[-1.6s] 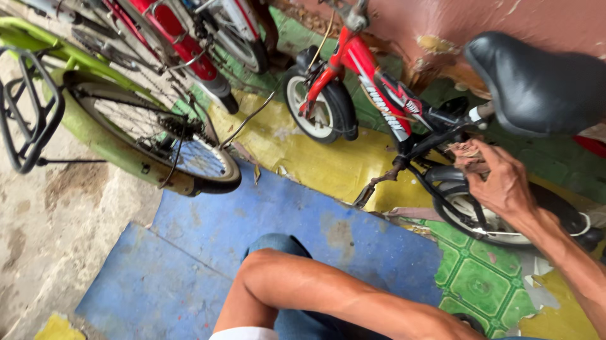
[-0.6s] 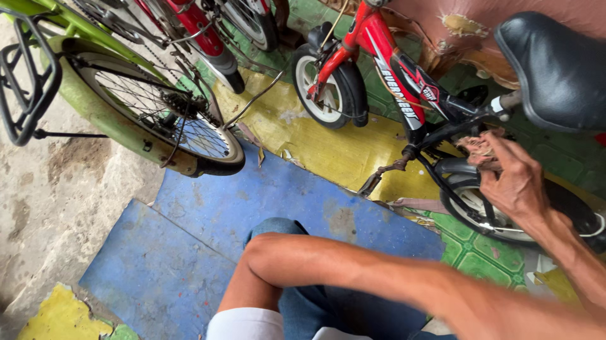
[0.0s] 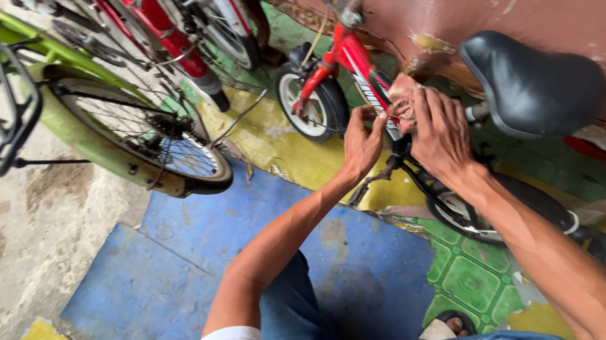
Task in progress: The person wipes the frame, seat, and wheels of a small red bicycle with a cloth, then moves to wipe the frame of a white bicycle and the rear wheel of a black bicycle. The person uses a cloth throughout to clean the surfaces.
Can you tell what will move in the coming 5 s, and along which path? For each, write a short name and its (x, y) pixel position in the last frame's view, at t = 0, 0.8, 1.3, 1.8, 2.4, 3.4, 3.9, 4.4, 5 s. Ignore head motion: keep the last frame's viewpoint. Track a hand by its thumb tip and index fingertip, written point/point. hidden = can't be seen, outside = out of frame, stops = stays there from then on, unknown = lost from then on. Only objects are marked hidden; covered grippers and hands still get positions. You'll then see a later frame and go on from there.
crumpled pinkish-brown cloth: (402, 104) (390, 92) (389, 94) (386, 93) (360, 59) (391, 102) (405, 105) (393, 102) (394, 103)
right hand: (420, 126)/(418, 90) (394, 106)/(398, 82) (397, 106)/(398, 80) (392, 107)/(394, 81) (362, 69)/(361, 44) (405, 115)/(402, 84) (418, 131)/(421, 96) (400, 114)/(406, 98) (404, 115)/(404, 96)

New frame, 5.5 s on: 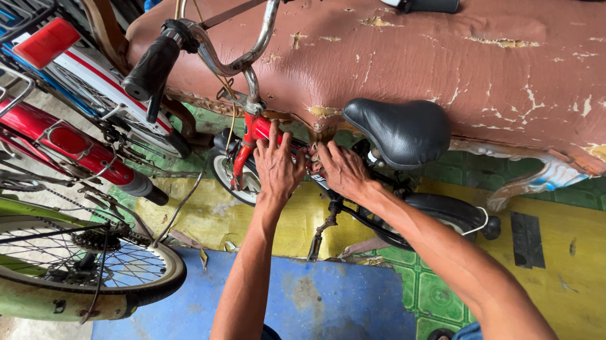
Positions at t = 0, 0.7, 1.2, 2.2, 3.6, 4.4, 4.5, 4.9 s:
crumpled pinkish-brown cloth: (314, 158) (327, 165) (316, 154) (365, 105) (380, 173) (390, 168) (388, 165) (393, 172)
left hand: (302, 154)/(289, 137) (305, 159)/(289, 136) (304, 159)/(290, 136) (300, 160)/(290, 137) (360, 147)/(353, 159) (372, 136)/(371, 143) (371, 137)/(369, 141) (376, 142)/(376, 141)
right hand: (330, 165)/(319, 147) (338, 171)/(336, 150) (317, 157)/(321, 148) (360, 113)/(360, 99) (387, 177)/(388, 174) (408, 161)/(412, 167) (409, 162)/(415, 168) (400, 161)/(396, 161)

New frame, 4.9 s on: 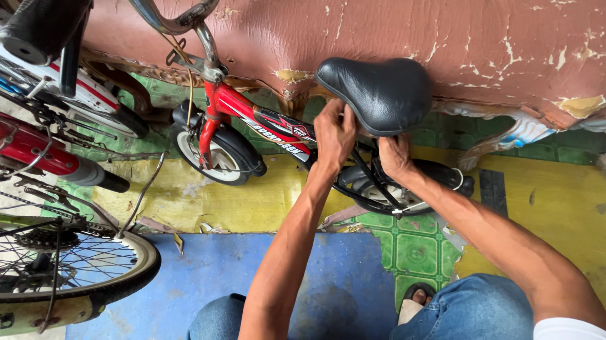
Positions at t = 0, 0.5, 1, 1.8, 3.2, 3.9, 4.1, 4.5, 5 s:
crumpled pinkish-brown cloth: (369, 135) (366, 136) (375, 145) (377, 143) (334, 190) (307, 205) (307, 206) (328, 193) (312, 194)
left hand: (350, 103)/(350, 102) (353, 118)/(353, 107) (340, 142)/(337, 125) (334, 147)/(330, 123) (334, 148)/(331, 123) (332, 149)/(331, 124) (331, 148)/(331, 123) (331, 148)/(331, 124) (328, 144)/(332, 123)
right hand: (375, 123)/(372, 123) (369, 130)/(368, 121) (383, 152)/(376, 135) (377, 148)/(375, 144) (340, 206)/(331, 200) (294, 199)/(297, 207) (298, 198)/(298, 205) (321, 193)/(318, 193) (314, 187)/(313, 193)

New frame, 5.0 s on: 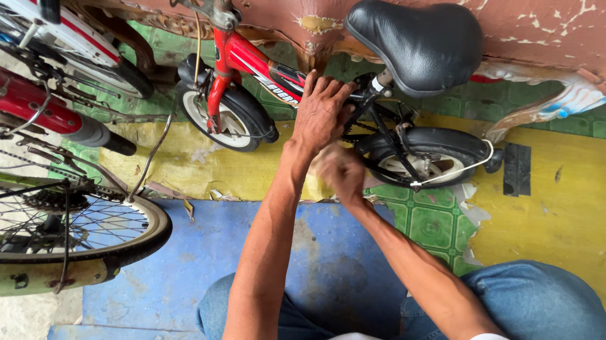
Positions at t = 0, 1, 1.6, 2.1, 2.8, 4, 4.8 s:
crumpled pinkish-brown cloth: (329, 162) (343, 142) (318, 136) (331, 104) (308, 81) (314, 90) (309, 86)
left hand: (349, 108)/(355, 85) (334, 104)/(353, 82) (324, 89)/(338, 67) (320, 84)/(331, 57) (298, 69)/(297, 58) (302, 82)/(300, 69) (301, 83)/(301, 66)
right hand: (331, 155)/(329, 161) (339, 138)/(342, 136) (323, 136)/(316, 114) (338, 114)/(337, 88) (305, 90)/(308, 75) (320, 99)/(322, 73) (307, 94)/(316, 76)

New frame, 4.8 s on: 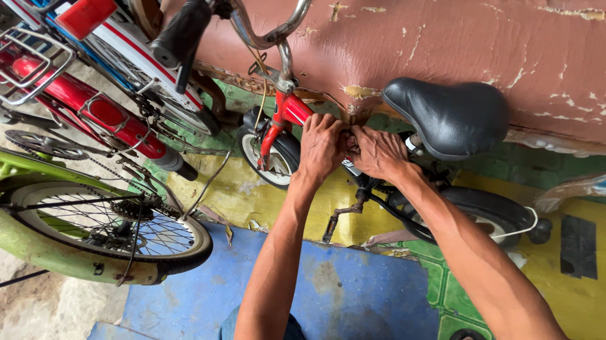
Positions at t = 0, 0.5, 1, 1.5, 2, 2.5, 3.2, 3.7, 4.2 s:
left hand: (344, 141)/(344, 127) (331, 123)/(332, 110) (312, 106)/(278, 82) (310, 103)/(280, 77) (354, 128)/(349, 124) (354, 131)/(349, 129) (353, 132)/(349, 131) (353, 132)/(349, 131) (353, 123)/(348, 115)
right hand: (348, 150)/(357, 136) (347, 150)/(356, 137) (350, 147)/(355, 136) (350, 148)/(356, 136) (353, 150)/(362, 138) (352, 150)/(362, 138) (352, 150)/(361, 137) (351, 150)/(360, 136) (345, 136)/(348, 134)

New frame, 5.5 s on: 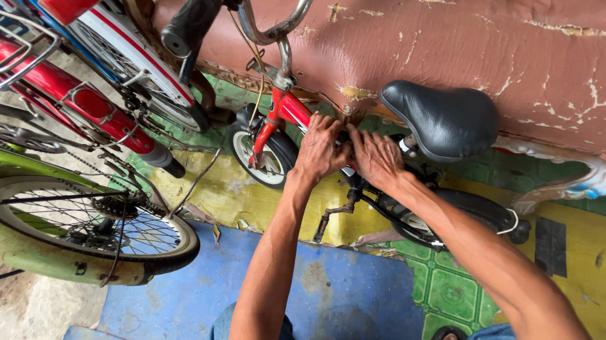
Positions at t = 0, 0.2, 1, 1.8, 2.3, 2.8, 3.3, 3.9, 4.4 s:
crumpled pinkish-brown cloth: (345, 142) hidden hidden (422, 96) (442, 99) (447, 104) (453, 108) (439, 86) (443, 103)
left hand: (345, 147)/(341, 130) (342, 144)/(340, 129) (301, 115)/(295, 99) (420, 106)/(413, 73) (447, 105)/(438, 65) (446, 109)/(439, 72) (442, 109)/(438, 73) (442, 107)/(436, 71) (448, 119)/(436, 68)
right hand: (359, 154)/(354, 126) (351, 147)/(349, 127) (309, 122)/(303, 94) (426, 104)/(422, 83) (444, 111)/(437, 101) (448, 114)/(443, 95) (456, 117)/(444, 95) (440, 89)/(434, 88) (449, 110)/(438, 93)

